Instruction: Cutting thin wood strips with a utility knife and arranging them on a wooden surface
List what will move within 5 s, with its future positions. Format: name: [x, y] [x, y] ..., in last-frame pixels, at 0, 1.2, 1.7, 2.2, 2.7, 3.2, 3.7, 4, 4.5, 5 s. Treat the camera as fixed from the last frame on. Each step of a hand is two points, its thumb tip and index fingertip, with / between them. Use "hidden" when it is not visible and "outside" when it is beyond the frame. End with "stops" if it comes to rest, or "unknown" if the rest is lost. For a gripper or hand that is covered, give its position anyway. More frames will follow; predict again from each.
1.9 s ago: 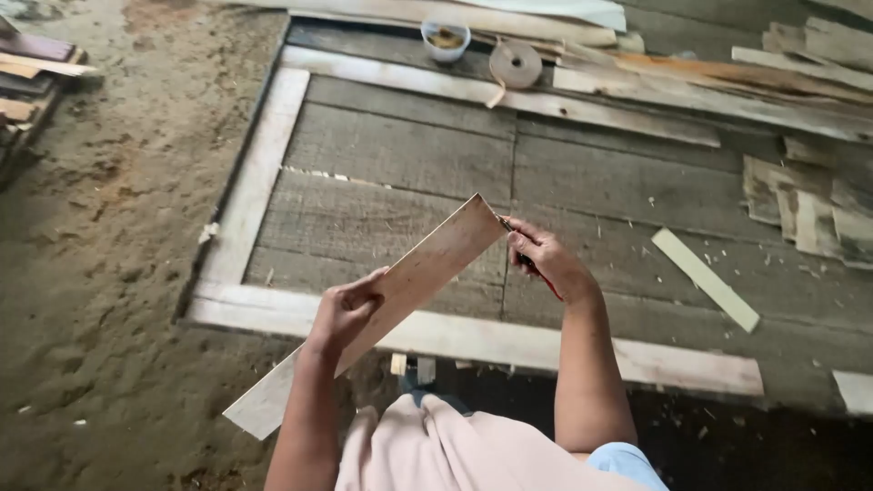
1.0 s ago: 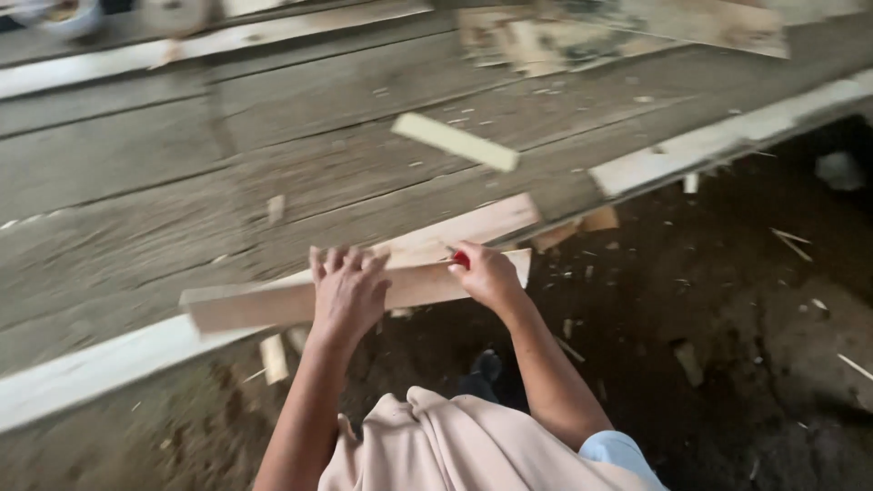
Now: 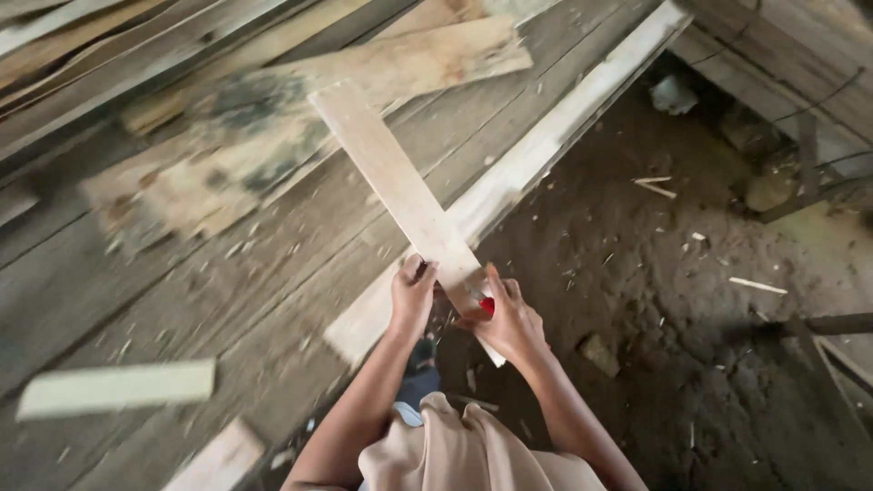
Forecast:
pale wood strip: [405, 207] [615, 34] [647, 29] [627, 32] [618, 38] [613, 43] [609, 35] stops
red utility knife: [487, 306] [659, 106] [685, 74] [664, 67] [659, 72] [652, 73] [645, 79] [645, 76] [650, 67] [651, 84]
wide mottled whitish veneer sheet: hidden outside outside [533, 21] [503, 56] [474, 101] stops
left hand: [441, 265]/[438, 270] [639, 85]/[621, 77] [602, 67]/[594, 56] [601, 64]/[607, 52] [598, 62]/[597, 45] [600, 50]/[604, 36] [611, 52]/[602, 37] [610, 49]/[600, 37] [612, 47]/[601, 33] [611, 42]/[604, 25]
right hand: [460, 324]/[491, 270] [638, 115]/[664, 89] [662, 77]/[680, 69] [640, 65]/[659, 68] [639, 79]/[657, 65] [631, 79]/[651, 59] [628, 84]/[643, 60] [627, 82]/[642, 57] [631, 70]/[642, 49] [642, 91]/[643, 67]

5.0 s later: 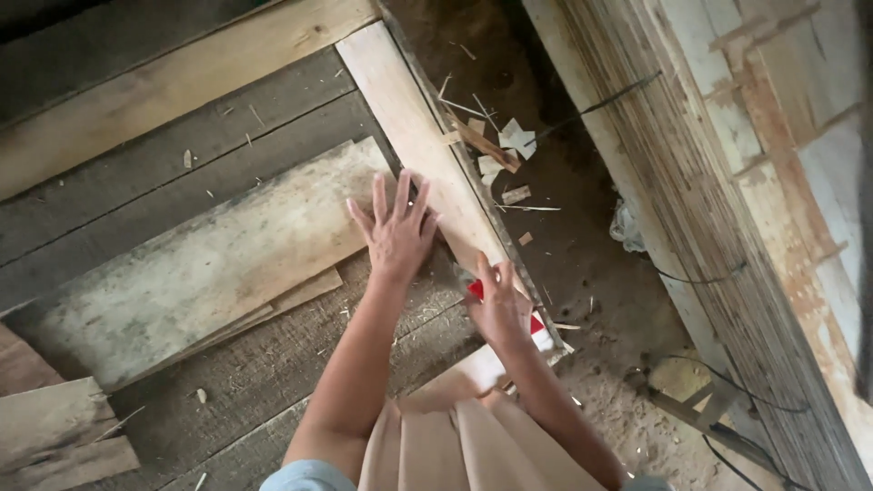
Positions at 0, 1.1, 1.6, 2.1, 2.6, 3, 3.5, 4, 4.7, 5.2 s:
pale wood strip: [439, 184] outside outside outside outside outside [73, 161] [207, 137] outside outside
red utility knife: [480, 291] [496, 287] [473, 293] [450, 299] [336, 137] [366, 144] [367, 137] [367, 145] [393, 284] [403, 339]
left hand: [433, 214]/[428, 182] [430, 322]/[425, 303] [451, 321]/[441, 300] [440, 333]/[417, 321] [433, 292]/[418, 255] [418, 235]/[399, 199] [414, 232]/[398, 188] [422, 234]/[405, 197] [371, 349]/[375, 336] [384, 378]/[381, 367]
right hand: [468, 296]/[478, 259] [494, 313]/[488, 267] [481, 313]/[453, 284] [452, 317]/[435, 293] [351, 147]/[325, 119] [359, 147]/[337, 109] [358, 140]/[332, 97] [360, 151]/[328, 102] [391, 296]/[370, 281] [424, 356]/[393, 336]

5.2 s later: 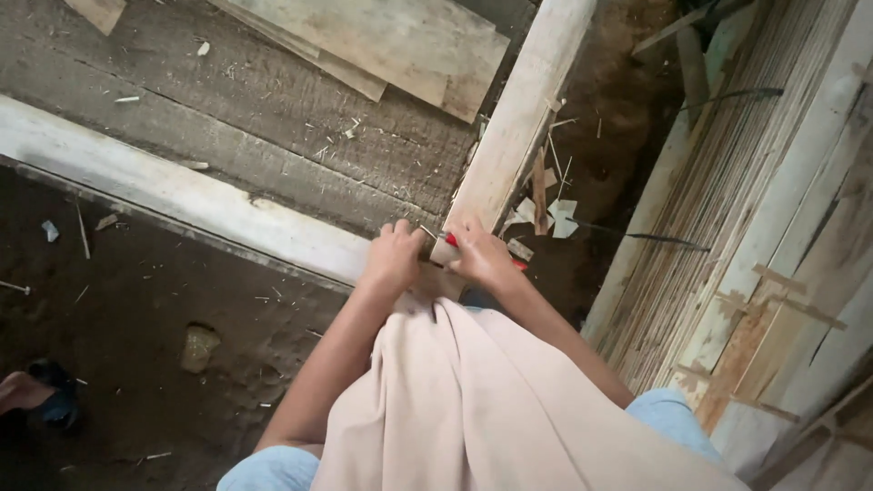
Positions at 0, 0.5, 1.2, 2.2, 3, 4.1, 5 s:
pale wood strip: [516, 123] [508, 124] [482, 89] [501, 203] stops
red utility knife: [453, 241] [461, 247] [456, 235] [327, 244] [282, 253] [298, 242] [307, 235]
left hand: [409, 255]/[415, 246] [421, 264]/[422, 250] [425, 252]/[423, 249] [248, 238]/[234, 229] [240, 222]/[240, 219] [226, 203]/[212, 190] [238, 211]/[239, 199]
right hand: [453, 267]/[448, 234] [457, 268]/[447, 236] [450, 253]/[454, 234] [324, 259]/[326, 250] [282, 265]/[285, 260] [296, 256]/[300, 249] [298, 242]/[307, 242]

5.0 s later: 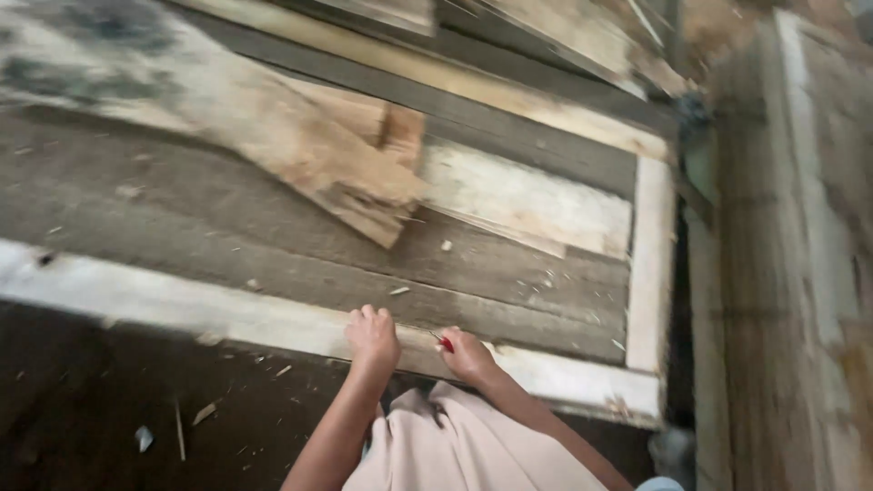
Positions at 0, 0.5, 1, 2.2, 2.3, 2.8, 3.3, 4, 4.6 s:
red utility knife: [446, 344] [506, 346] [637, 383] [618, 178] [615, 170] [610, 132] [630, 91] [621, 107] [641, 94]
short tan wood strip: hidden hidden hidden hidden hidden [564, 70] [607, 11] outside outside
left hand: [382, 334]/[379, 324] [480, 342]/[482, 342] [613, 366]/[599, 372] [607, 182]/[608, 170] [605, 168]/[603, 156] [599, 151]/[596, 135] [597, 148]/[603, 130] [602, 146]/[605, 116] [606, 149]/[611, 121]
right hand: [440, 351]/[446, 350] [493, 348]/[500, 336] [624, 387]/[622, 380] [608, 178]/[607, 174] [606, 172]/[606, 167] [602, 135]/[606, 128] [614, 91]/[619, 92] [609, 114]/[615, 118] [633, 99]/[633, 101]

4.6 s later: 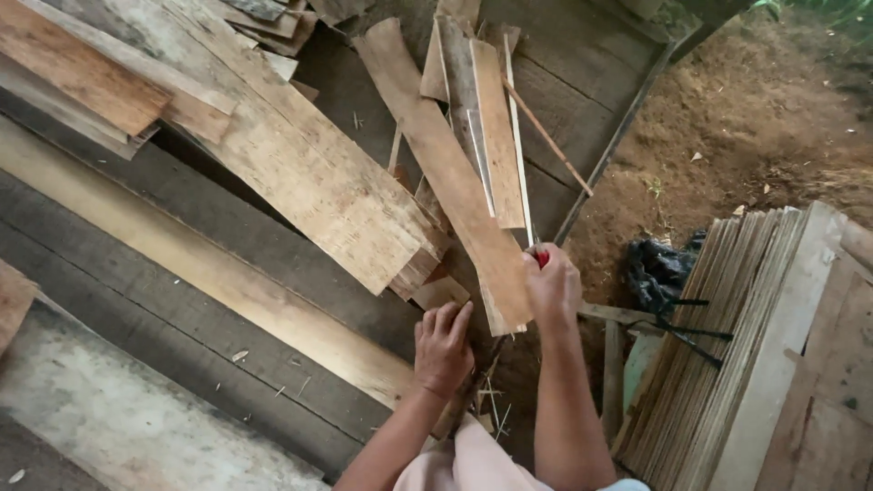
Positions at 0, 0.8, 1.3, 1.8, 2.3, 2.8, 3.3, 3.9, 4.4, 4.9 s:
red utility knife: [542, 258] [509, 274] [521, 254] [558, 253] [523, 269] [541, 272] [585, 280] [520, 288] [524, 261] [526, 230]
long tan wood strip: [447, 175] [442, 186] [435, 194] [435, 194] [435, 194] [435, 194] [435, 194] [458, 200] [479, 206] [530, 146]
short tan wood strip: [498, 134] [498, 134] [510, 155] [533, 150] [503, 169] [442, 199] [442, 199] [442, 199] [469, 188] [521, 150]
long gray speckled wood strip: [471, 143] [471, 143] [471, 143] [471, 143] [471, 143] [505, 191] [557, 170] [444, 190] [444, 187] [436, 169]
left hand: [458, 340]/[472, 303] [461, 345]/[469, 315] [454, 348]/[464, 316] [462, 351]/[462, 326] [454, 334]/[458, 306] [463, 345]/[460, 308] [455, 337]/[464, 311] [474, 335]/[464, 331] [464, 337]/[459, 338] [462, 331]/[460, 326]
right hand: [526, 263]/[530, 262] [481, 283]/[488, 275] [499, 253]/[519, 235] [545, 246]/[543, 252] [505, 266]/[505, 248] [520, 276]/[528, 271] [562, 258]/[564, 251] [497, 285]/[497, 286] [488, 271]/[500, 267] [494, 229]/[511, 233]

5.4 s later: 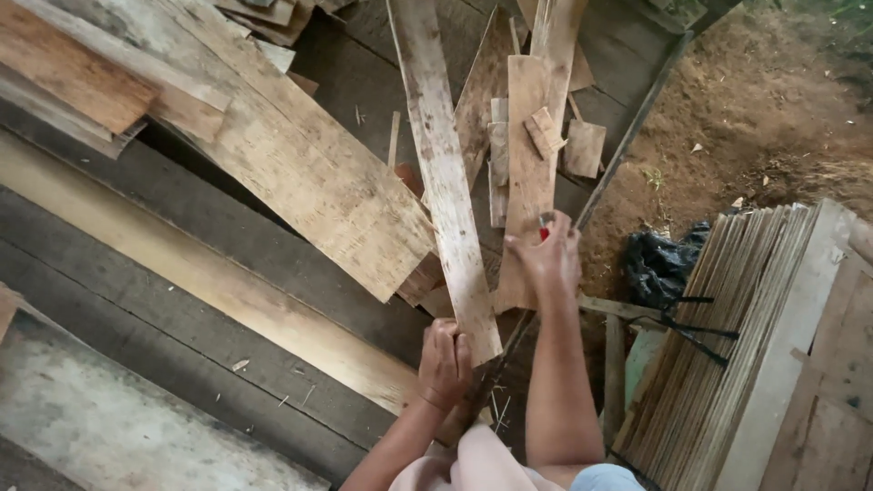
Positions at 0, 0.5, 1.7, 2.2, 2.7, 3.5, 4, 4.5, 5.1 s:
red utility knife: [544, 232] [534, 239] [543, 354] outside outside outside outside outside outside
long tan wood strip: [539, 143] [539, 143] [542, 271] outside outside outside outside outside hidden
short tan wood strip: [529, 147] [526, 167] [526, 167] [526, 167] [526, 167] [526, 167] hidden hidden hidden
long gray speckled wood strip: [443, 175] [439, 176] [471, 182] [265, 417] outside outside outside outside hidden
left hand: [464, 340]/[464, 329] [459, 339]/[457, 327] [464, 378]/[467, 373] outside/[397, 480] outside outside outside outside outside
right hand: [505, 240]/[550, 216] [518, 243]/[529, 228] [514, 343]/[543, 298] outside outside outside outside outside outside

